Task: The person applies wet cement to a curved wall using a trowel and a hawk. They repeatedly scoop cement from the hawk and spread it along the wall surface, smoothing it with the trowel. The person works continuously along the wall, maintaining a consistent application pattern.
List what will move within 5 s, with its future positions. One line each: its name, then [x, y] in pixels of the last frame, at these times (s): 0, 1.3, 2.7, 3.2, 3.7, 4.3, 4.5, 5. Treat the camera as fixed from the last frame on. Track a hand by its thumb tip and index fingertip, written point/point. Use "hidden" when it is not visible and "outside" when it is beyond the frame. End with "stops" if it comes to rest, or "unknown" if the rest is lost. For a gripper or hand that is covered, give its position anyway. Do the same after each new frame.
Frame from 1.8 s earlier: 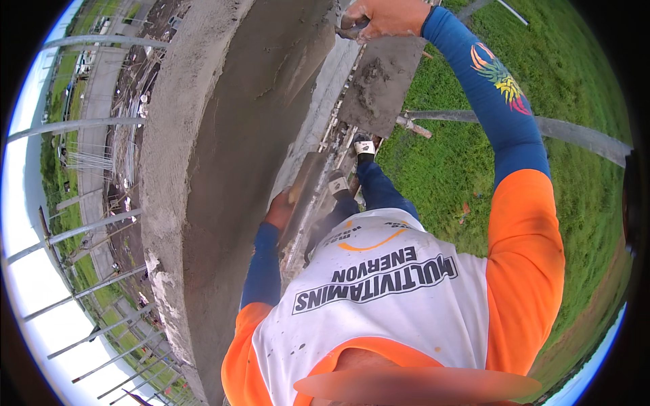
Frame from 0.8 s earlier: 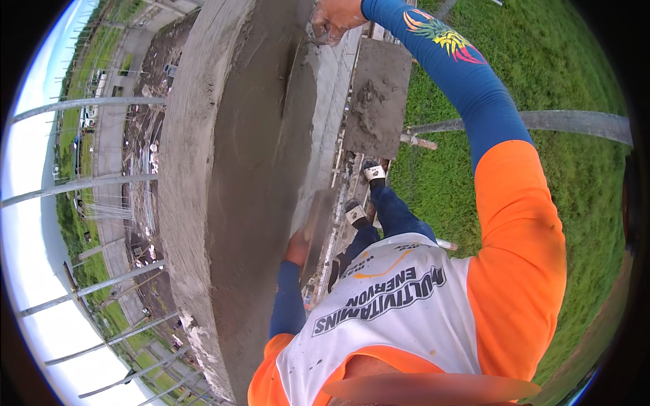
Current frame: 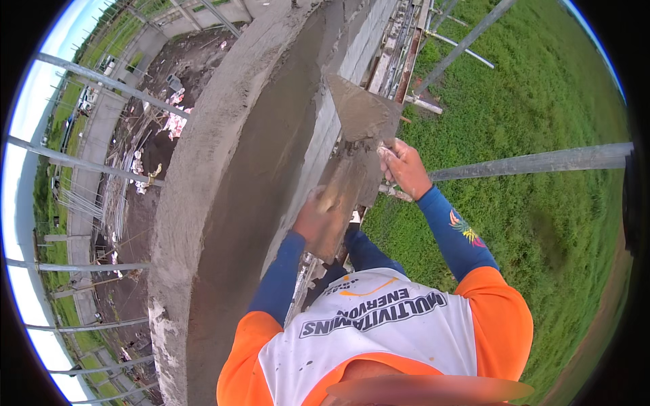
pointed metal trowel: [357, 114] [527, 96] [499, 113] [359, 15] [354, 11] [361, 4] [366, 4] [457, 62]
wooden plastering float: [340, 203] [231, 76] [246, 61] [201, 76] [208, 86] [267, 78] [264, 73] [195, 184]
left hand: [328, 213]/[325, 193] [223, 72]/[201, 28] [242, 44]/[224, 31] [201, 56]/[184, 48] [206, 66]/[194, 56] [270, 58]/[246, 42] [263, 52]/[240, 37] [185, 182]/[169, 158]
right hand: [381, 146]/[377, 144] [499, 134]/[503, 127] [488, 154]/[489, 147] [398, 21]/[405, 16] [385, 4]/[394, 3] [390, 6]/[399, 6] [395, 11]/[404, 11] [477, 85]/[474, 86]

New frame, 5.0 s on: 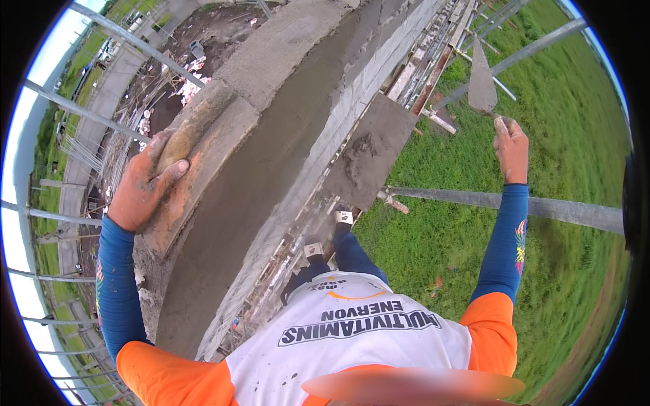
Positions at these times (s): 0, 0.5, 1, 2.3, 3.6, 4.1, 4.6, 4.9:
pointed metal trowel: [482, 89] [449, 93] [425, 112] [387, 110] hidden [418, 137] [417, 151] [427, 150]
wooden plastering float: [195, 160] [284, 55] [157, 192] [195, 210] [304, 231] [240, 182] [267, 194] [318, 174]
left hand: [185, 158]/[174, 129] [289, 34]/[272, 18] [150, 206]/[137, 166] [186, 210]/[168, 176] [300, 239]/[311, 226] [239, 184]/[247, 169] [268, 195]/[272, 186] [318, 171]/[321, 163]
right hand: [498, 117]/[494, 117] [470, 133]/[464, 128] [447, 148]/[443, 143] [419, 154]/[412, 145] [456, 155]/[449, 156] [425, 157]/[419, 159] [421, 180]/[418, 179] [426, 179]/[423, 181]

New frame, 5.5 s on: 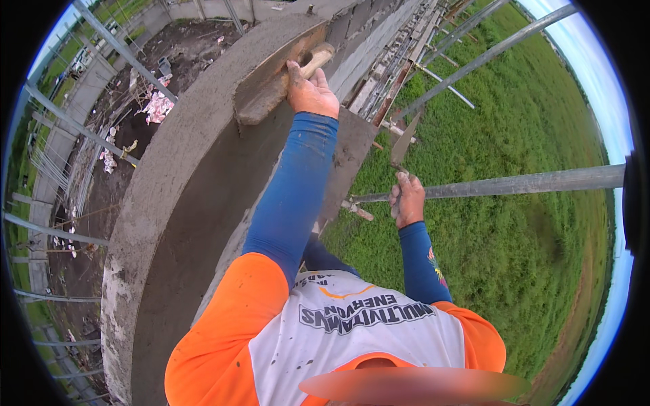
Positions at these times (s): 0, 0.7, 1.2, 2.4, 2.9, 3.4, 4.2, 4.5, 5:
pointed metal trowel: [402, 146] [385, 148] [367, 141] [320, 168] [335, 144] [341, 92] [333, 110] [341, 141] [336, 30]
wooden plastering float: [282, 75] [297, 166] [232, 150] [226, 320] [235, 342] [235, 334] [221, 319] [220, 309] [218, 305]
left hand: [287, 62]/[295, 62] [295, 163]/[298, 158] [228, 139]/[243, 123] [224, 323]/[227, 317] [241, 334]/[238, 332] [242, 326]/[238, 327] [235, 319]/[224, 319] [232, 307]/[219, 306] [212, 311]/[215, 310]
right hand: [400, 174]/[398, 174] [388, 175]/[387, 179] [374, 169]/[373, 174] [327, 202]/[330, 202] [337, 172]/[340, 175] [331, 113]/[332, 119] [328, 132]/[329, 140] [334, 157]/[335, 164] [334, 49]/[330, 62]

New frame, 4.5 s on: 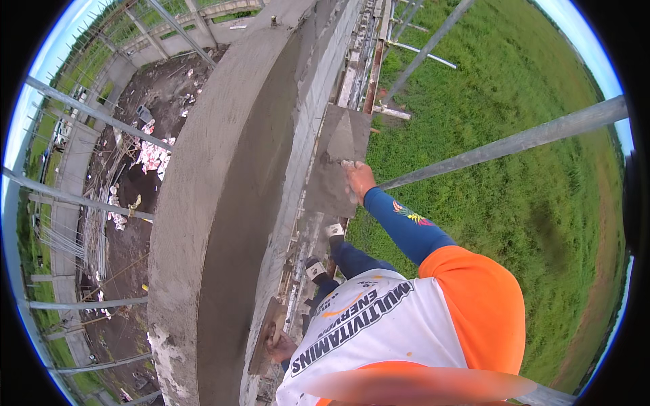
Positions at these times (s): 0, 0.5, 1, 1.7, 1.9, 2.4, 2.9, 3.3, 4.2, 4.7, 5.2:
pointed metal trowel: [342, 142] [305, 34] [317, 23] [294, 38] [298, 32] [325, 42] outside [327, 0] [353, 127] [337, 186] [364, 132]
wooden plastering float: [269, 335] [267, 332] [262, 331] [260, 325] [259, 326] [262, 312] [271, 302] [274, 301] [292, 289] [297, 284] [337, 210]
left hand: [280, 330]/[267, 332] [262, 341]/[265, 338] [259, 334]/[261, 331] [255, 326]/[257, 322] [256, 327]/[257, 321] [259, 316]/[261, 309] [268, 312]/[270, 308] [273, 307]/[274, 304] [287, 297]/[291, 295] [296, 288]/[300, 282] [347, 225]/[339, 214]
right hand: [341, 160]/[344, 167] [308, 53]/[309, 68] [317, 43]/[318, 55] [304, 60]/[314, 66] [306, 55]/[314, 59] [326, 58]/[331, 67] [317, 20]/[326, 24] [325, 18]/[331, 23] [355, 133]/[359, 140] [346, 200]/[349, 199] [363, 182]/[366, 177]

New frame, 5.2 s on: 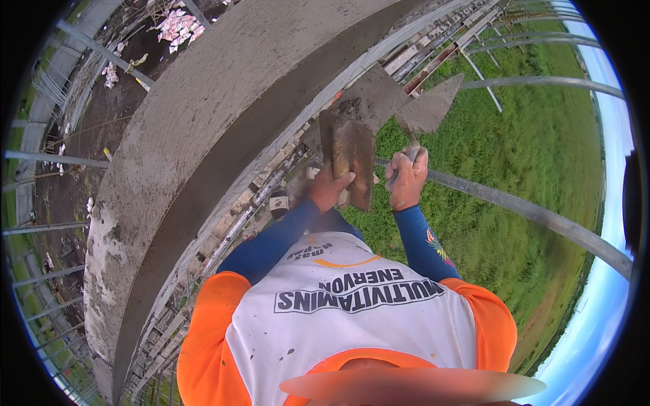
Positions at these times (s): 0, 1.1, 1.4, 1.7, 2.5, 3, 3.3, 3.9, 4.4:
pointed metal trowel: [429, 110] [383, 125] [262, 156] [238, 200] [238, 227] [231, 256] [226, 258] [218, 256] [211, 263]
wooden plastering float: [348, 160] [413, 121] [310, 110] [325, 79] [351, 111] [336, 66] [461, 37] [363, 52] [208, 228]
left hand: [350, 179]/[347, 165] [382, 169]/[376, 157] [280, 201]/[274, 205] [257, 236]/[253, 238] [238, 256]/[230, 255] [231, 285]/[227, 284] [234, 283]/[234, 284] [224, 281]/[228, 283] [222, 282]/[223, 285]
right hand: [400, 151]/[404, 148] [390, 135]/[386, 130] [313, 106]/[306, 111] [335, 74]/[326, 77] [364, 94]/[354, 95] [367, 42]/[359, 39] [493, 9]/[482, 2] [364, 48]/[361, 47] [231, 233]/[228, 200]

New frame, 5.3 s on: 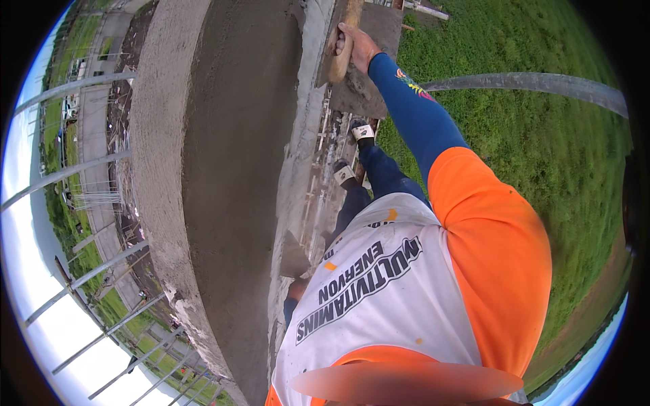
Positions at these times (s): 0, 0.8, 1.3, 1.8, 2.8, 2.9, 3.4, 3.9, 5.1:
pointed metal trowel: [294, 260] [300, 264] [284, 252] [298, 270] [305, 249] [306, 249] [310, 255] [308, 230] [351, 55]
wooden plastering float: [340, 36] [299, 57] [248, 124] [302, 119] [311, 31] [310, 32] [262, 92] [316, 119] [368, 64]
left hand: [309, 277]/[311, 278] [304, 273]/[306, 275] [302, 274]/[303, 276] [312, 287]/[313, 289] [323, 268]/[325, 265] [324, 267]/[326, 265] [326, 274]/[327, 271] [318, 258]/[317, 257] [374, 85]/[355, 81]
right hand: [338, 25]/[338, 34] [299, 41]/[293, 54] [259, 129]/[252, 127] [305, 103]/[300, 116] [327, 3]/[288, 12] outside/[291, 8] [250, 106]/[256, 106] [317, 135]/[312, 127] [375, 72]/[355, 71]

